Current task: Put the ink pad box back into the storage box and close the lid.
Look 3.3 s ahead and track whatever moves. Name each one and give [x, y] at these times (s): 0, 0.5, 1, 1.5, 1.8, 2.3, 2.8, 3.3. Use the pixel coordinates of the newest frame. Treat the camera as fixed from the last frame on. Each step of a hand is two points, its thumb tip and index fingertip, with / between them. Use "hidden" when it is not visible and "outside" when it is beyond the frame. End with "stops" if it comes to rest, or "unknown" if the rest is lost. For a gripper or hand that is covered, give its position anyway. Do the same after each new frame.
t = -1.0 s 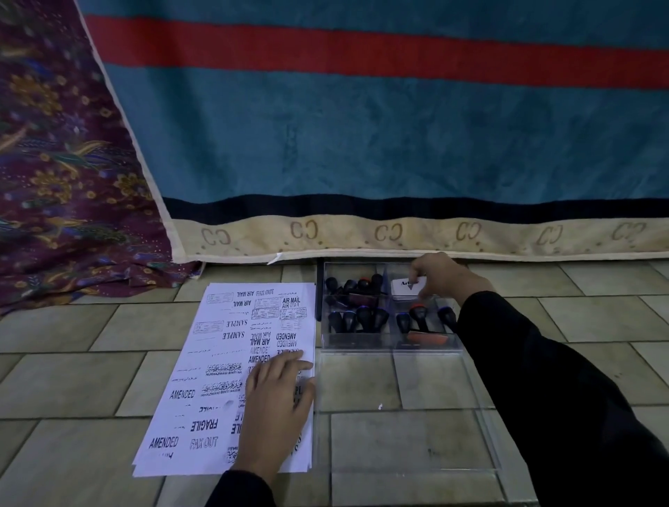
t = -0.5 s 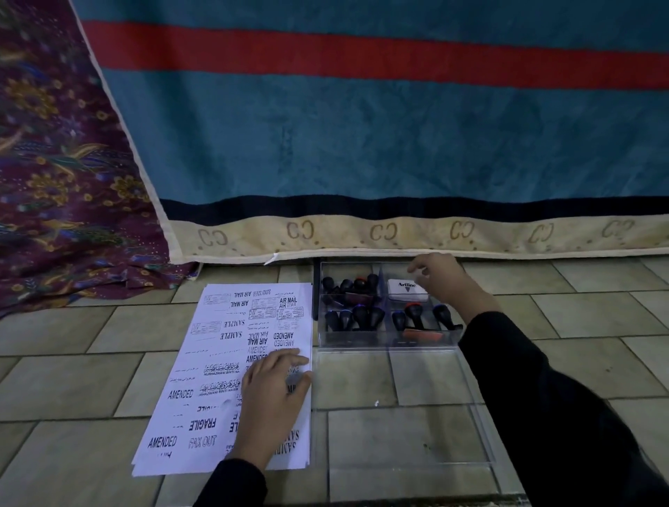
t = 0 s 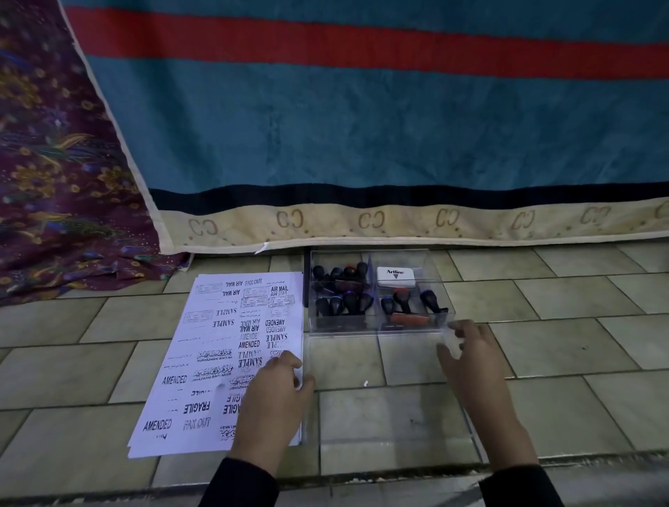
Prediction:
white Artline ink pad box: [395, 275] [395, 275] [395, 275] [395, 275] [395, 275] [395, 275] [402, 301] [405, 313]
clear plastic lid: [387, 385] [383, 381] [378, 292] [377, 278] [376, 279] [376, 281] [383, 313] [384, 325]
clear storage box with stamps: [376, 294] [376, 294] [376, 294] [376, 294] [376, 294] [376, 293] [383, 324] [385, 336]
left hand: [309, 369]/[304, 360] [300, 377]/[303, 373] [298, 311]/[298, 294] [314, 280]/[308, 272] [313, 283]/[307, 274] [315, 286]/[312, 285] [312, 317]/[311, 313] [309, 323]/[302, 314]
right hand: [442, 348]/[451, 325] [462, 379]/[456, 369] [457, 293]/[448, 279] [447, 267]/[433, 268] [443, 270]/[436, 269] [441, 278]/[432, 285] [452, 306]/[446, 318] [452, 316]/[448, 316]

